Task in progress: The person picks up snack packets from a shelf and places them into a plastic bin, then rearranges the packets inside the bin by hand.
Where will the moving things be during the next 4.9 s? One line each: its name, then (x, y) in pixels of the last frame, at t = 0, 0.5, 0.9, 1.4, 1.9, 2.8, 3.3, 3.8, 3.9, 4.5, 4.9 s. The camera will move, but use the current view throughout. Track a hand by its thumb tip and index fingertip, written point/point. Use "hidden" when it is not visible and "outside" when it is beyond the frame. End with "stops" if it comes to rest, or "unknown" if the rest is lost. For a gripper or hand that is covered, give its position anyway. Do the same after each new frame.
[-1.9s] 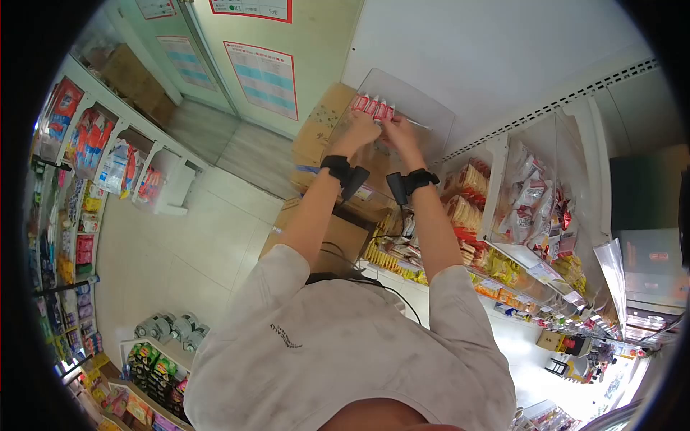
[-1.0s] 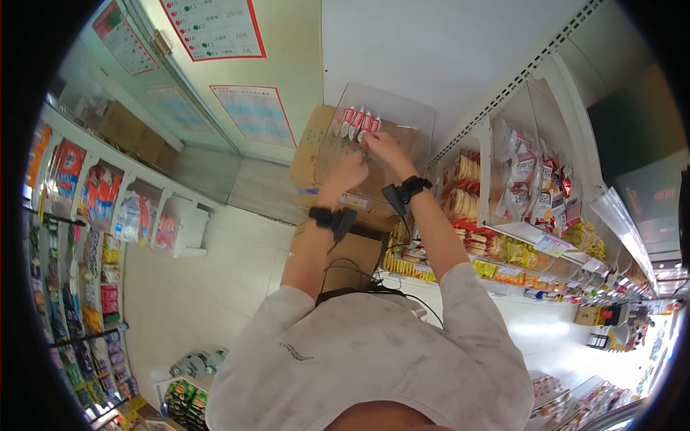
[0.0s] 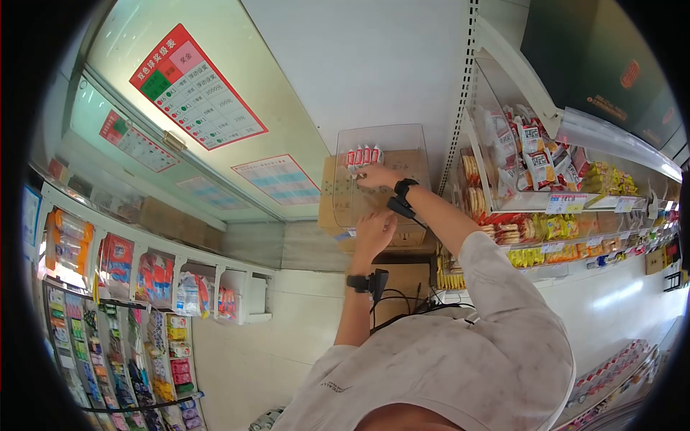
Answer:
red and white snack packet: (376, 156) (378, 159) (375, 160) (395, 167) stops
red and white snack packet: hidden hidden hidden hidden (540, 169) (459, 252) (442, 251) (436, 249) (437, 249) hidden hidden
red and white snack packet: hidden hidden hidden hidden hidden (550, 180) (537, 159) (566, 168) (575, 192) (445, 259) (433, 257)
left hand: (395, 220)/(390, 215) (393, 220)/(392, 217) (392, 221)/(391, 217) (383, 233)/(384, 221) (428, 254)/(434, 243) (468, 252)/(459, 223) (461, 264)/(444, 228) (448, 261)/(437, 228) (449, 257)/(440, 226) (457, 256)/(447, 235) (439, 253)/(436, 233)
right hand: (360, 185)/(353, 175) (371, 177)/(380, 182) (369, 146)/(367, 162) (390, 245)/(377, 232) (583, 169)/(585, 164) (480, 290)/(482, 268) (544, 176)/(555, 162) (569, 175)/(584, 154) (573, 210)/(588, 187) (544, 156)/(545, 136) (537, 162)/(545, 130)

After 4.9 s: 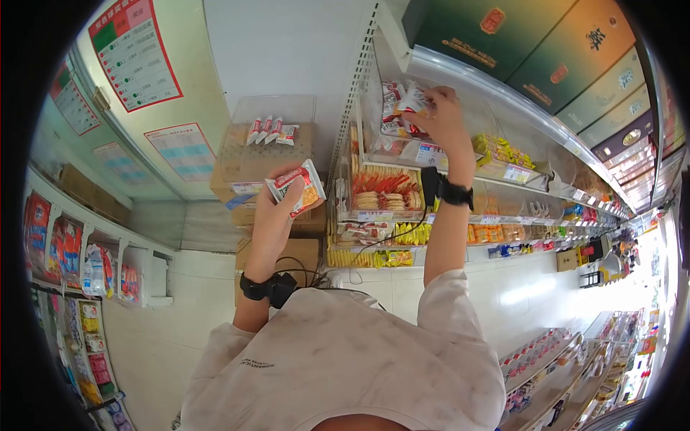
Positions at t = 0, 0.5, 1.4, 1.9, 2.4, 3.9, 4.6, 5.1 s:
red and white snack packet: (288, 134) (288, 134) (288, 134) (288, 134) (288, 134) (286, 131) (271, 124) (269, 123)
red and white snack packet: hidden hidden hidden hidden hidden (316, 103) (282, 104) (286, 117)
red and white snack packet: (296, 189) hidden hidden hidden hidden (317, 122) (288, 112) (290, 123)
red and white snack packet: (411, 102) (317, 191) (301, 188) hidden hidden (306, 123) (279, 115) (280, 123)
red and white snack packet: hidden (442, 107) (444, 107) (312, 185) (280, 202) (296, 123) (275, 120) (275, 131)
left hand: (299, 179)/(301, 166) (290, 175)/(313, 166) (298, 187)/(295, 168) (298, 183)/(308, 169) (262, 196)/(269, 180) (294, 154)/(298, 140) (270, 144)/(273, 138) (268, 141)/(271, 128)
right hand: (411, 118)/(423, 92) (331, 217)/(333, 189) (450, 111)/(454, 101) (339, 210)/(332, 192) (283, 205)/(290, 174) (294, 133)/(330, 112) (279, 129)/(296, 102) (270, 147)/(299, 120)

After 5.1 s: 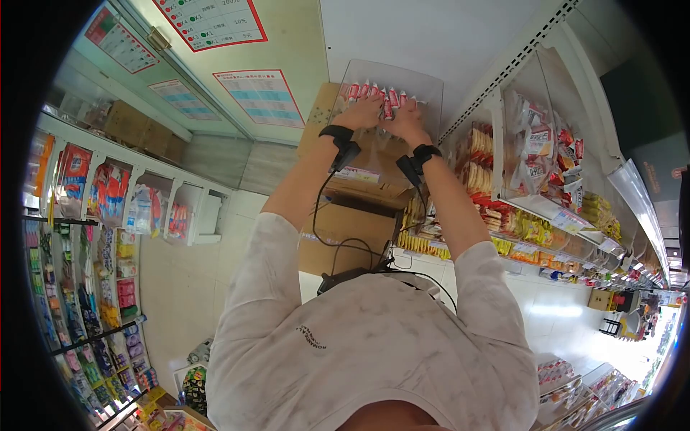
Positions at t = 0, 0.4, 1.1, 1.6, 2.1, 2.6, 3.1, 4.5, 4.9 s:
red and white snack packet: (413, 103) (424, 100) (425, 96) (436, 102) (436, 102) (436, 102) (425, 99) (429, 126) (429, 126)
red and white snack packet: (403, 100) (410, 96) (398, 93) (403, 94) (405, 96) (413, 98) (406, 97) (419, 119) (419, 119)
red and white snack packet: (394, 99) (398, 93) (393, 93) (397, 95) (400, 94) (397, 96) (409, 117) stops
left hand: (377, 117)/(381, 101) (370, 116)/(372, 94) (384, 121)/(397, 114) (379, 123)/(384, 115) (390, 122)/(387, 110) (384, 119)/(386, 106) (331, 122)/(315, 104) (400, 189)/(394, 165) (410, 200)/(390, 173)
right hand: (378, 124)/(415, 101) (387, 109)/(416, 103) (392, 112)/(416, 95) (395, 114)/(412, 104) (397, 116)/(409, 92) (389, 113)/(399, 102) (395, 104)/(415, 98) (450, 233)/(439, 213) (586, 197)/(584, 187)

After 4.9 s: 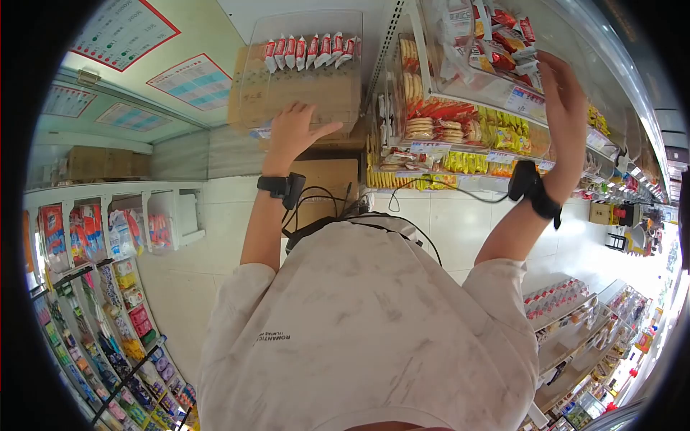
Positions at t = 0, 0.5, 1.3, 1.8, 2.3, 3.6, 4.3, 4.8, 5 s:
red and white snack packet: (347, 51) (347, 51) (347, 51) (347, 51) (347, 51) hidden (342, 44) (334, 39) (334, 39)
red and white snack packet: (336, 47) (336, 47) (336, 47) (336, 47) (336, 47) (328, 40) stops
red and white snack packet: (524, 56) (529, 57) (517, 44) (482, 107) (322, 76) (341, 51) (349, 50) stops
left hand: (338, 127)/(313, 108) (338, 127)/(312, 110) (338, 125)/(314, 107) (327, 112)/(329, 90) (330, 90)/(322, 47) (333, 65)/(337, 46) stops
right hand: (545, 68)/(539, 59) (514, 57)/(532, 49) (531, 50)/(539, 51) (509, 131)/(526, 125) (341, 97)/(347, 71) (342, 51)/(339, 39) (348, 36)/(346, 34) (344, 47)/(343, 44) (333, 37)/(334, 28)

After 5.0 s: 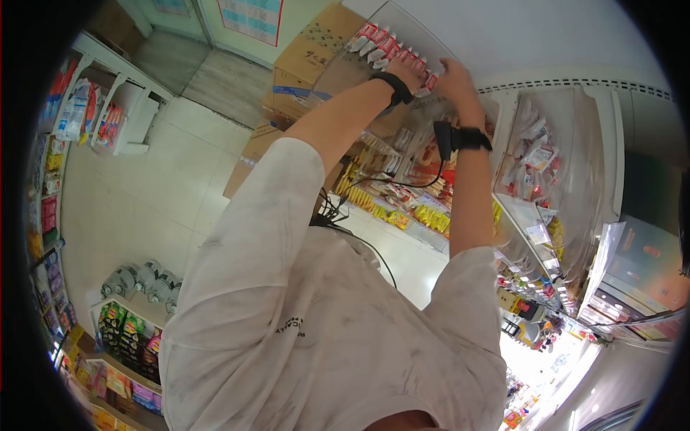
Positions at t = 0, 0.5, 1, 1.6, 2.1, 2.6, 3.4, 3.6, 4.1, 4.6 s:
red and white snack packet: (422, 67) (424, 73) (427, 80) stops
red and white snack packet: hidden hidden hidden hidden hidden hidden hidden (546, 214) (546, 214) (560, 261)
left hand: (406, 86)/(421, 77) (396, 90)/(420, 71) (407, 117)/(408, 94) (355, 155)/(370, 121) (352, 155)/(367, 121) (352, 155)/(366, 122) (352, 153)/(369, 120) (351, 151)/(368, 119) (406, 183)/(416, 152) (501, 279)/(519, 251)
right hand: (432, 71)/(435, 63) (421, 61)/(411, 76) (429, 63)/(424, 69) (395, 86)/(392, 86) (373, 78)/(373, 80) (354, 71)/(351, 60) (396, 95)/(399, 86) (401, 169)/(392, 145) (570, 246)/(582, 234) (562, 280)/(573, 277)

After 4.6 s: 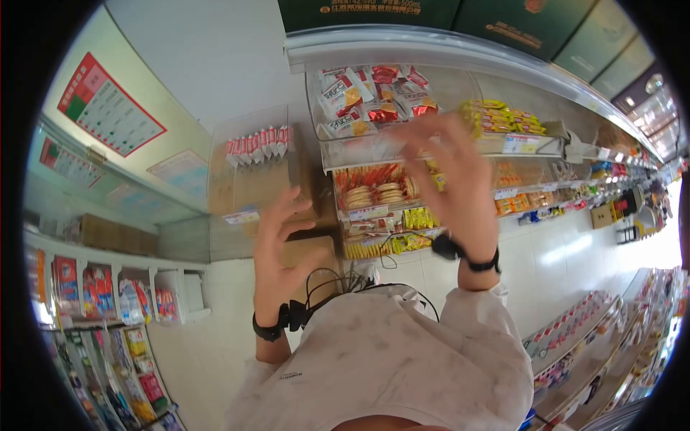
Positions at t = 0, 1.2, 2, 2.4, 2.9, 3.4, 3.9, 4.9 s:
red and white snack packet: (383, 145) (295, 225) (269, 229) hidden hidden hidden hidden (293, 215)
red and white snack packet: hidden (312, 168) (269, 235) (265, 235) hidden hidden hidden (297, 226)
red and white snack packet: hidden (306, 123) (340, 110) (360, 100) (262, 247) (226, 258) (243, 259) (301, 238)
red and white snack packet: hidden hidden hidden (320, 114) (320, 114) (320, 114) (345, 102) (320, 245)
left hand: (321, 237)/(304, 199) (261, 222)/(287, 202) (278, 240)/(268, 220) (242, 228)/(263, 219) (235, 235)/(255, 221) (214, 259)/(225, 242) (233, 257)/(240, 240) (322, 262)/(295, 212)
right hand: (407, 157)/(398, 137) (360, 190)/(345, 176) (346, 132)/(355, 109) (365, 114)/(373, 85) (269, 252)/(272, 225) (333, 115)/(342, 90) (340, 107)/(353, 83) (333, 258)/(326, 225)

